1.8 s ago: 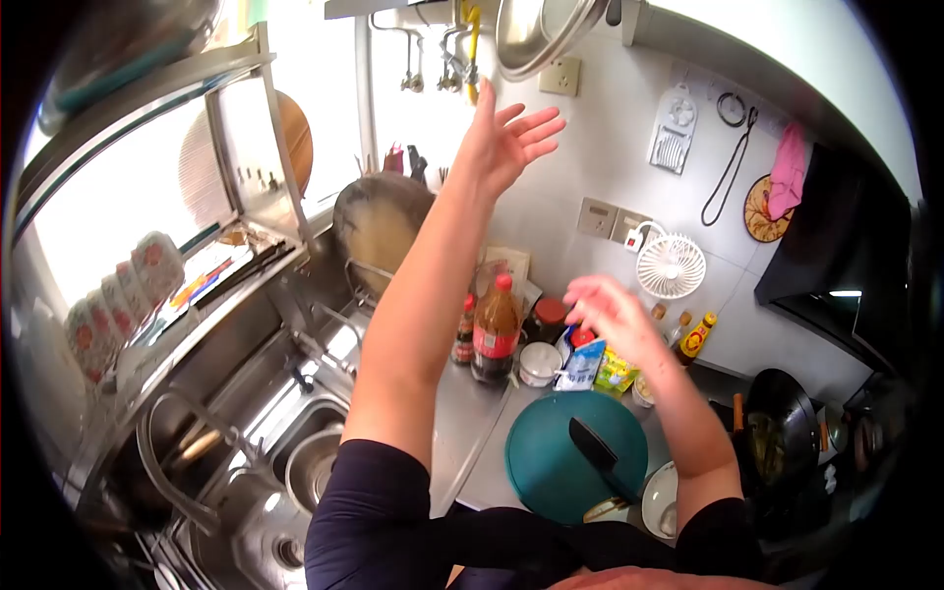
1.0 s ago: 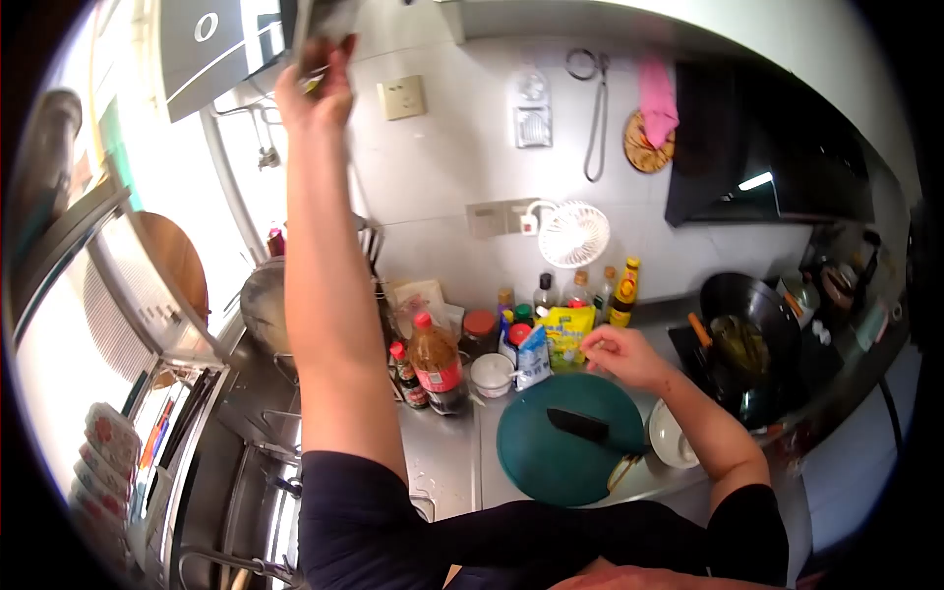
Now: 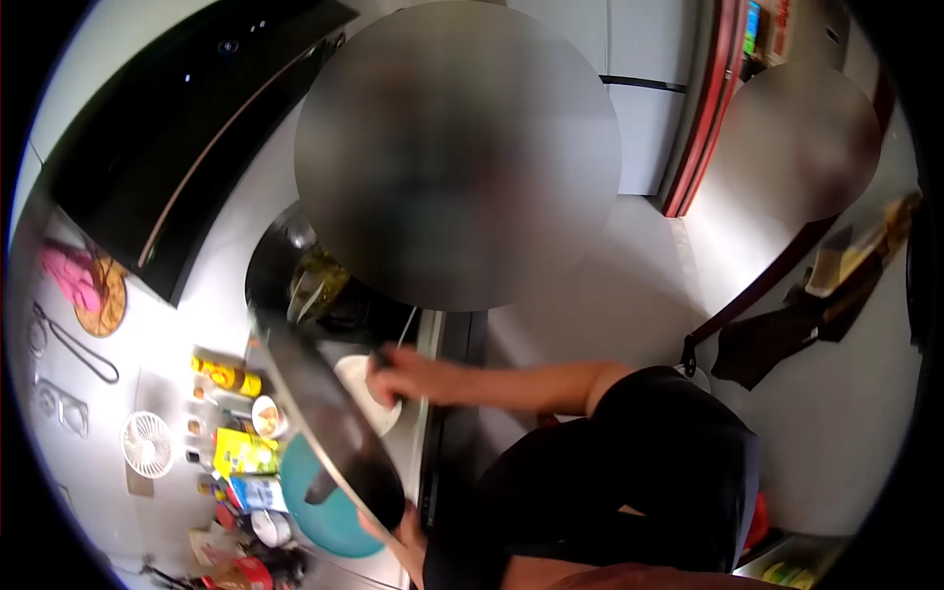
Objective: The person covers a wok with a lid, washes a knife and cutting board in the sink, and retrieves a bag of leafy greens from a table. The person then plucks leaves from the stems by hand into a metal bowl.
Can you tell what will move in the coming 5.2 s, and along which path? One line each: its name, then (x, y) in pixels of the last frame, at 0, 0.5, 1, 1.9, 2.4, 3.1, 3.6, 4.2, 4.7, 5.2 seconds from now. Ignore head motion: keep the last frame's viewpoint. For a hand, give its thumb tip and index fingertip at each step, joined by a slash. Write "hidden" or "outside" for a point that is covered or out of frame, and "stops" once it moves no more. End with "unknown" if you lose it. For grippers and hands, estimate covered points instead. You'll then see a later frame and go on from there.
steel wok lid: (333, 420) (426, 213) (292, 251) (308, 264) stops
crumpled white tissue: hidden (395, 139) (395, 139) (395, 139) (395, 139) (390, 133) (507, 382) (755, 520) (720, 548) hidden
left hand: (390, 494)/(370, 483) (378, 403)/(374, 399) (317, 413)/(314, 410) (332, 397)/(331, 400) (326, 400)/(326, 402) (397, 330)/(388, 337) (518, 373)/(503, 385) (755, 518)/(755, 522) (688, 567)/(687, 564) outside
right hand: (374, 385)/(380, 390) (441, 193)/(448, 184) (257, 230)/(255, 224) (274, 248)/(273, 245) (301, 171)/(297, 164) (402, 132)/(399, 130) (495, 345)/(495, 362) (606, 482)/(606, 496) (506, 589)/outside outside

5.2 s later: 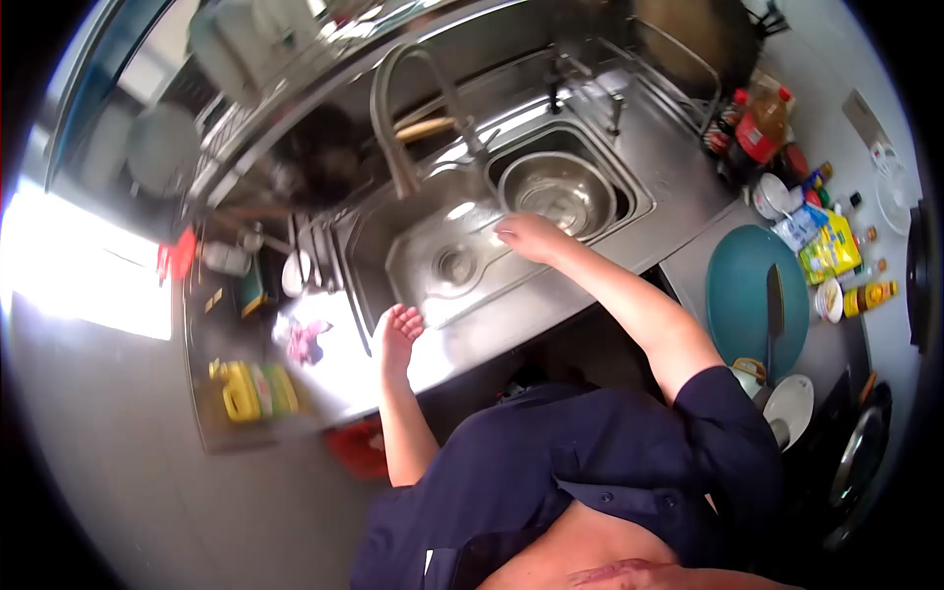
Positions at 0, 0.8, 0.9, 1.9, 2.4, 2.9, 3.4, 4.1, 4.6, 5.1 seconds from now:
black kitchen knife: (773, 317) (773, 317) (773, 317) (773, 317) (773, 317) (773, 317) (736, 265) (426, 224) (431, 232) (438, 241)
left hand: (388, 310)/(400, 307) (429, 211)/(440, 212) (430, 208)/(440, 209) (412, 202)/(429, 193) (425, 223)/(427, 223) (430, 219)/(432, 227) (419, 212)/(418, 221) (350, 293)/(360, 297) (401, 242)/(414, 254) (432, 232)/(436, 232)
right hand: (500, 236)/(500, 234) (487, 157)/(490, 152) (490, 165)/(492, 158) (397, 226)/(404, 215) (429, 219)/(427, 222) (764, 309)/(773, 298) (730, 292)/(738, 298) (447, 230)/(458, 227) (455, 237)/(464, 235) (495, 145)/(498, 148)

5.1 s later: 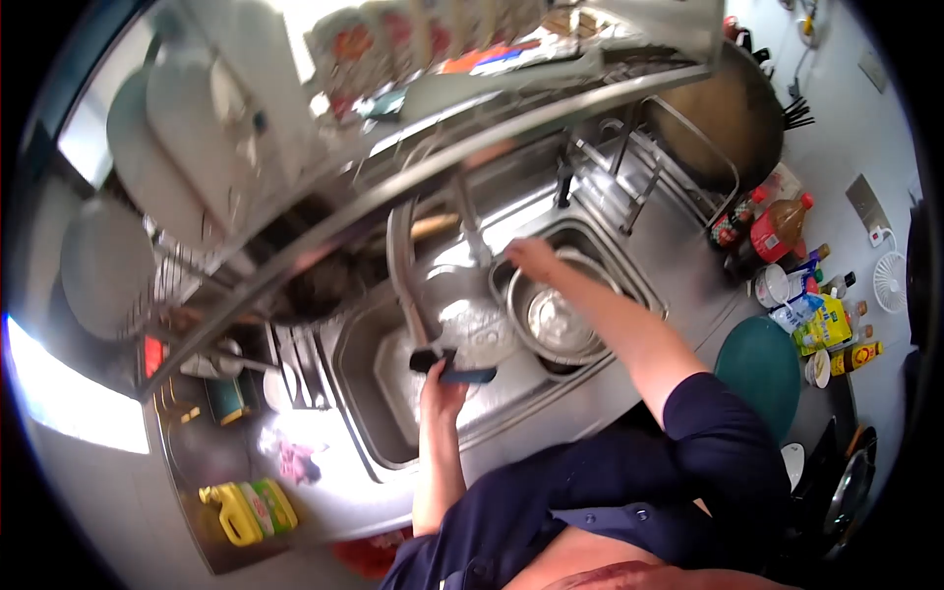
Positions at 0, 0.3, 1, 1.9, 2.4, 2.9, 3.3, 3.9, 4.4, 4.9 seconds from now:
black kitchen knife: (447, 367) (471, 352) (847, 122) hidden hidden hidden hidden hidden hidden hidden
round teal cutting board: (758, 375) (758, 375) (758, 375) (758, 375) (750, 389) (736, 390) (727, 404) (475, 376) (456, 367) (469, 371)
left hand: (442, 361)/(445, 360) (464, 349)/(473, 346) (600, 298)/(609, 303) (595, 327)/(606, 329) (709, 351)/(707, 357) (709, 376)/(702, 375) (675, 387)/(673, 388) (423, 451)/(426, 423) (412, 442)/(412, 418) (417, 441)/(421, 414)
right hand: (506, 254)/(507, 255) (521, 264)/(519, 243) (882, 150)/(881, 145) (811, 71)/(810, 67) (809, 380)/(808, 383) (792, 387)/(788, 403) (790, 408)/(781, 409) (563, 290)/(564, 277) (507, 268)/(514, 264) (492, 266)/(495, 247)

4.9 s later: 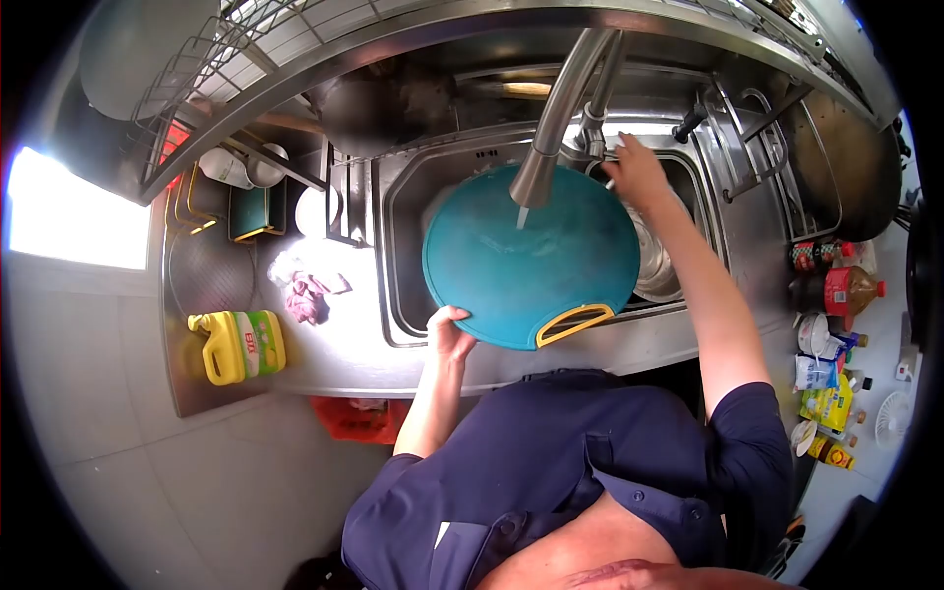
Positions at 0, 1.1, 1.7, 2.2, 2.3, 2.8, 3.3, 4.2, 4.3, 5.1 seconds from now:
round teal cutting board: (531, 257) (494, 242) (498, 238) (488, 242) (486, 245) (540, 272) (577, 295) (740, 384) (744, 390) (748, 404)
left hand: (459, 313)/(472, 284) (468, 328)/(466, 298) (473, 327)/(470, 300) (460, 326)/(455, 304) (452, 329)/(448, 308) (463, 341)/(473, 306) (464, 343)/(492, 322) (718, 414)/(730, 396) (721, 422)/(731, 405) (728, 426)/(721, 425)
right hand: (607, 160)/(616, 144) (530, 261)/(538, 214) (512, 271)/(508, 223) (621, 153)/(622, 143) (621, 139)/(626, 132) (629, 220)/(628, 203) (695, 279)/(692, 250) (706, 488)/(702, 485) (688, 505)/(682, 504) (750, 517)/(748, 509)

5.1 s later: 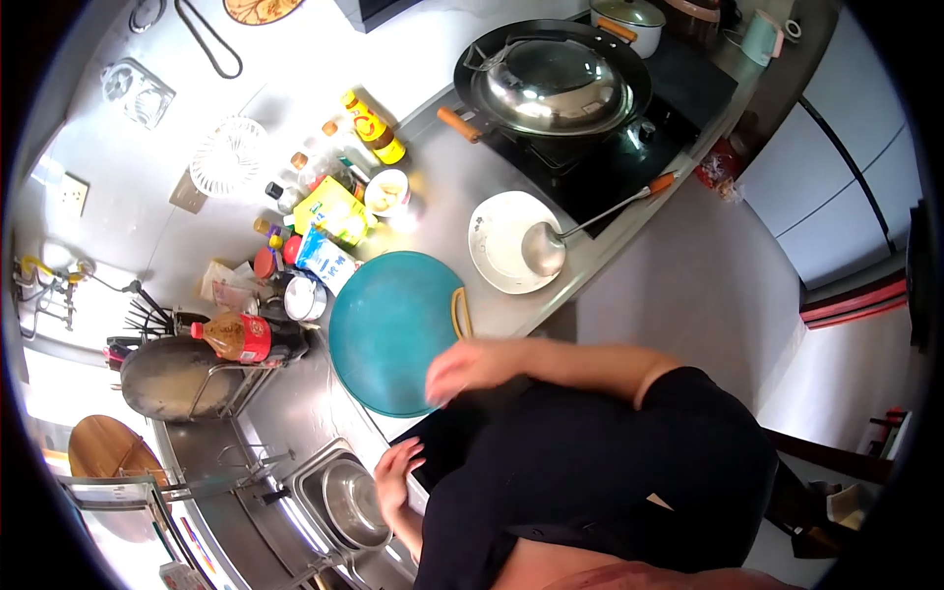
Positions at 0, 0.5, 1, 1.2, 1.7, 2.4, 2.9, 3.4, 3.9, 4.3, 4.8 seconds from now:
left hand: (402, 449)/(410, 444) (447, 461)/(456, 467) (607, 397)/(610, 379) (713, 372)/(719, 357) (766, 313)/(764, 304) (861, 333)/(861, 334) (874, 367)/(873, 368) (879, 435)/(877, 439) unknown
right hand: (438, 392)/(434, 400) (553, 427)/(550, 425) (717, 426)/(711, 424) (767, 422)/(762, 422) (797, 402)/(791, 403) (841, 400)/(837, 400) (866, 420)/(865, 420) (852, 471)/(850, 471) unknown

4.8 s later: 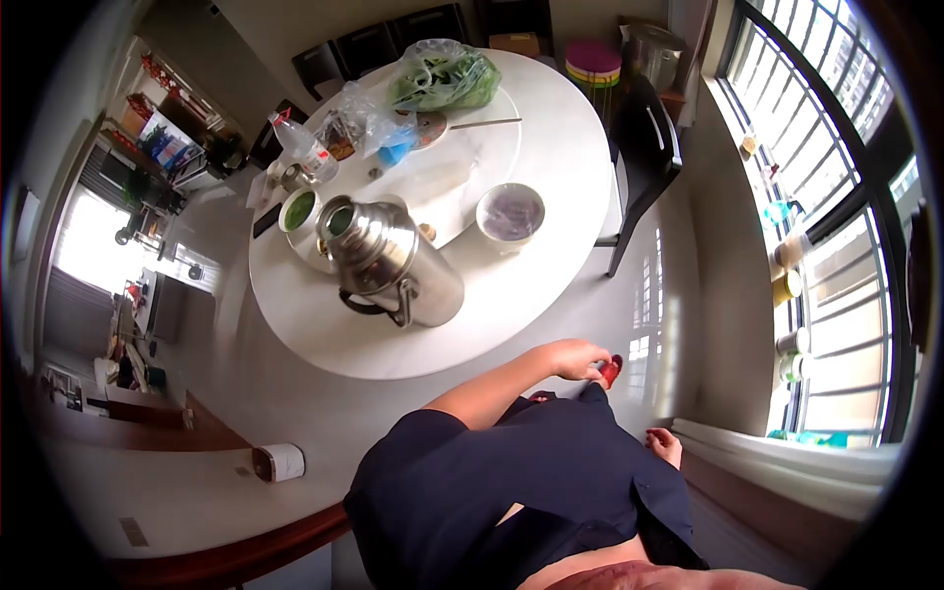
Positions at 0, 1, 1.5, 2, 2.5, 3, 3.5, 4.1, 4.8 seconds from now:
clear plastic bag of leafy greens: (445, 80) (445, 80) (460, 68) (581, 39) (574, 125) (583, 100) (585, 110) stops
left hand: (597, 376)/(607, 362) (487, 69)/(457, 60) (492, 44)/(490, 47) (551, 0)/outside (571, 132)/(572, 128) (615, 133)/(620, 131) (609, 129)/(613, 124) (611, 137)/(601, 131) (564, 137)/(558, 136)
right hand: (651, 435)/(648, 432) (713, 254)/(711, 254) (718, 225)/(717, 227) (718, 183)/(717, 185) (697, 139)/(693, 138) (620, 102)/(598, 88) (652, 124)/(648, 121) (653, 131)/(650, 130) (621, 78)/(620, 84)

